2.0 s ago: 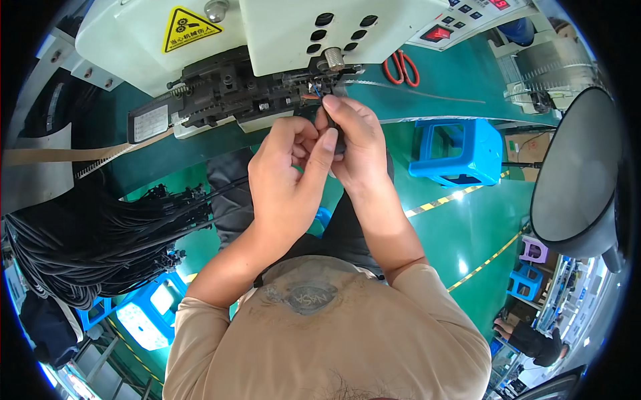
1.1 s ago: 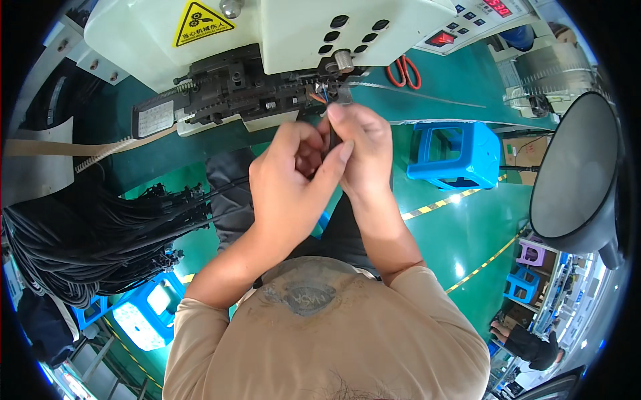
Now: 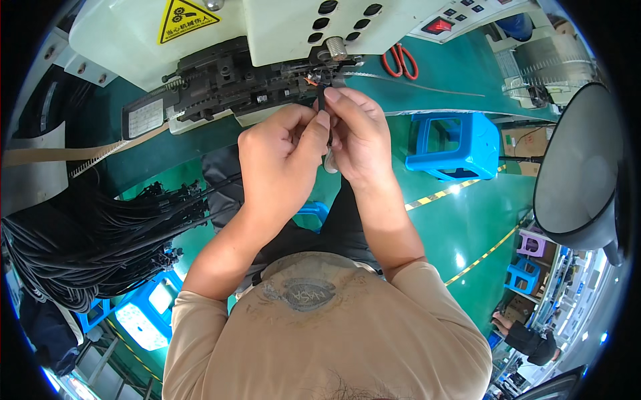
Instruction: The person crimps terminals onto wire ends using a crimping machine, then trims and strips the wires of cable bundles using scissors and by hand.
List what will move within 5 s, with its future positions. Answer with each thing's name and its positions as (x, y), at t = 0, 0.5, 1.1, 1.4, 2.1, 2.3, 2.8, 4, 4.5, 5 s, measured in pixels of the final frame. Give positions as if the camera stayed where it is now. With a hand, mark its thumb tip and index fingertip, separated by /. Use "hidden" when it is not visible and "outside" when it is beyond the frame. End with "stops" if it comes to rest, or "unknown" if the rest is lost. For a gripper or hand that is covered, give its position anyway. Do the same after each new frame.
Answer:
black cable with colored wire ends: (322, 102) (321, 98) (338, 138) (333, 130) (320, 97) (319, 94) (327, 126) (315, 95) (324, 133) (308, 183)
left hand: (323, 116)/(321, 127) (322, 107)/(325, 124) (333, 160)/(328, 168) (329, 151)/(326, 159) (319, 109)/(326, 124) (317, 105)/(327, 122) (321, 144)/(320, 152) (311, 104)/(320, 117) (320, 157)/(315, 164) (306, 209)/(298, 215)
right hand: (333, 89)/(321, 104) (331, 85)/(326, 106) (332, 102)/(323, 109) (337, 95)/(330, 104) (331, 84)/(323, 108) (331, 80)/(323, 106) (336, 109)/(328, 119) (331, 81)/(321, 101) (341, 109)/(333, 126) (319, 161)/(314, 166)

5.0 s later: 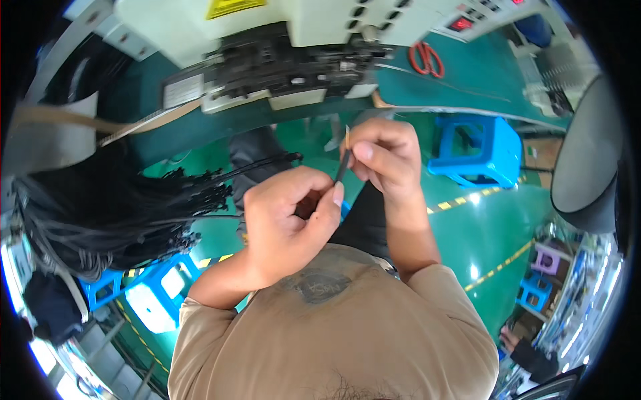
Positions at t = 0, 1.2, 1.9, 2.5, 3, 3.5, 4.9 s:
black cable with colored wire ends: hidden (331, 174) (343, 174) (336, 178) (328, 161) (339, 203) (354, 163)
left hand: (339, 190)/(330, 196) (315, 187)/(314, 174) (336, 201)/(339, 188) (330, 165)/(338, 155) (330, 147)/(327, 142) (331, 168)/(328, 168) (344, 133)/(346, 127)
right hand: (355, 145)/(349, 151) (342, 173)/(339, 160) (361, 159)/(340, 156) (338, 179)/(333, 171) (322, 162)/(316, 150) (334, 193)/(334, 186) (363, 135)/(348, 149)

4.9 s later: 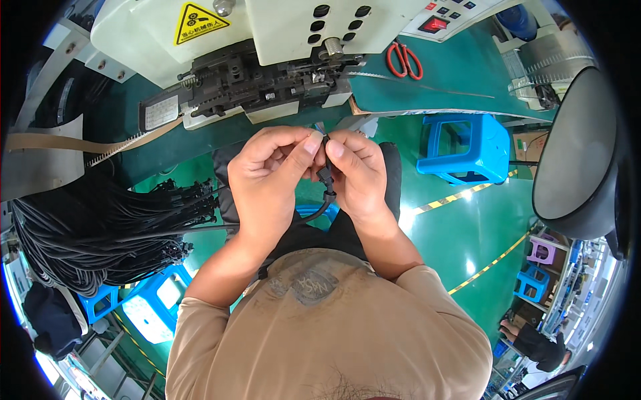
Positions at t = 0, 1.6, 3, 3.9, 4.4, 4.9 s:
black cable with colored wire ends: (325, 172) (323, 114) (336, 153) (319, 95) (318, 90) (333, 139)
left hand: (313, 143)/(314, 137) (331, 130)/(316, 128) (335, 157)/(330, 155) (319, 104)/(314, 116) (321, 99)/(316, 109) (334, 141)/(327, 145)
right hand: (333, 143)/(319, 158) (328, 83)/(325, 99) (350, 131)/(354, 127) (330, 87)/(322, 102) (331, 82)/(324, 102) (337, 103)/(335, 104)

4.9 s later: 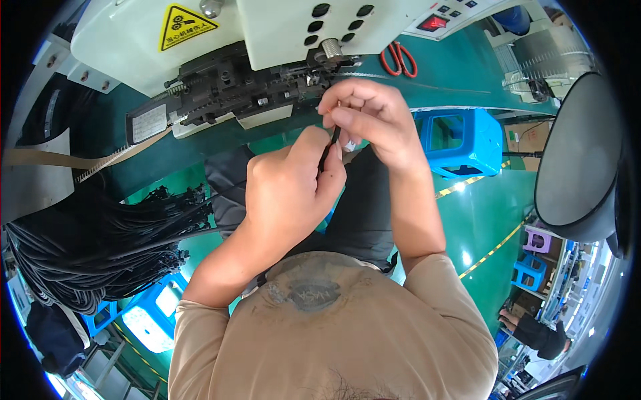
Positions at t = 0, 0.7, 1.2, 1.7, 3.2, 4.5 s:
black cable with colored wire ends: (330, 144) (320, 101) (313, 91) (318, 106) (310, 93) (213, 258)
left hand: (332, 147)/(324, 151) (317, 113)/(308, 123) (313, 96)/(313, 109) (318, 121)/(307, 128) (305, 101)/(305, 109) (216, 256)/(212, 246)
right hand: (334, 107)/(331, 108) (338, 90)/(329, 107) (328, 82)/(319, 101) (334, 94)/(327, 107) (325, 83)/(317, 101) (382, 40)/(378, 33)

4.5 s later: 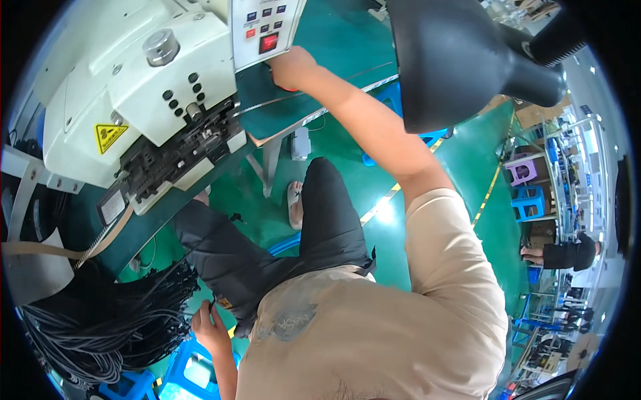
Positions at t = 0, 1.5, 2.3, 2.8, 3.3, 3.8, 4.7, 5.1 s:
black cable with colored wire ends: (230, 220) (233, 216) (239, 193) (257, 198) (255, 201) (250, 199) (251, 171) (244, 151)
red-handled scissors: (283, 82) (256, 139) (301, 82) stops
left hand: (213, 309)/(206, 301) (230, 225)/(228, 213) (229, 209)/(228, 195) (235, 183)/(226, 166) (243, 188)/(240, 181) (223, 189)/(221, 188) (225, 167)/(222, 168) (228, 157)/(223, 160)
right hand: (276, 67)/(272, 62) (242, 139)/(236, 127) (266, 158)/(255, 149) (244, 182)/(245, 192) (250, 187)/(250, 169) (233, 199)/(228, 198) (232, 143)/(232, 159) (225, 133)/(235, 151)

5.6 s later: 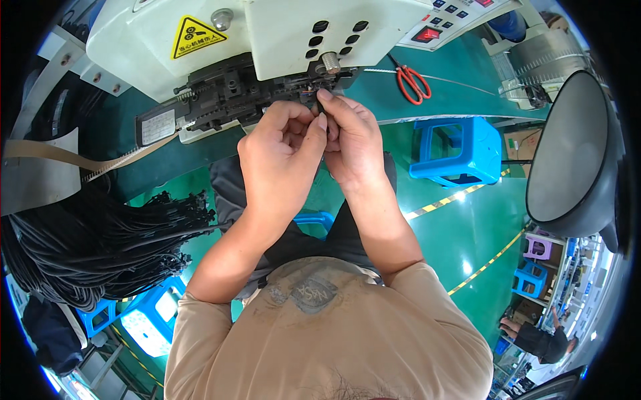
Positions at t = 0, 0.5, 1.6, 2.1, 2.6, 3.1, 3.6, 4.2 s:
black cable with colored wire ends: (322, 113) (331, 143) (320, 124) (321, 125) (334, 147) (326, 127) (314, 128) (321, 119)
left hand: (318, 119)/(312, 119) (328, 156)/(323, 153) (317, 117)/(322, 130) (315, 112)/(323, 127) (331, 163)/(324, 170) (319, 143)/(316, 150) (311, 116)/(317, 132) (314, 126)/(312, 138)
right hand: (325, 91)/(333, 118) (334, 122)/(332, 124) (327, 98)/(320, 116) (326, 93)/(321, 116) (338, 119)/(330, 121) (339, 107)/(334, 119) (325, 95)/(320, 112) (330, 103)/(325, 116)

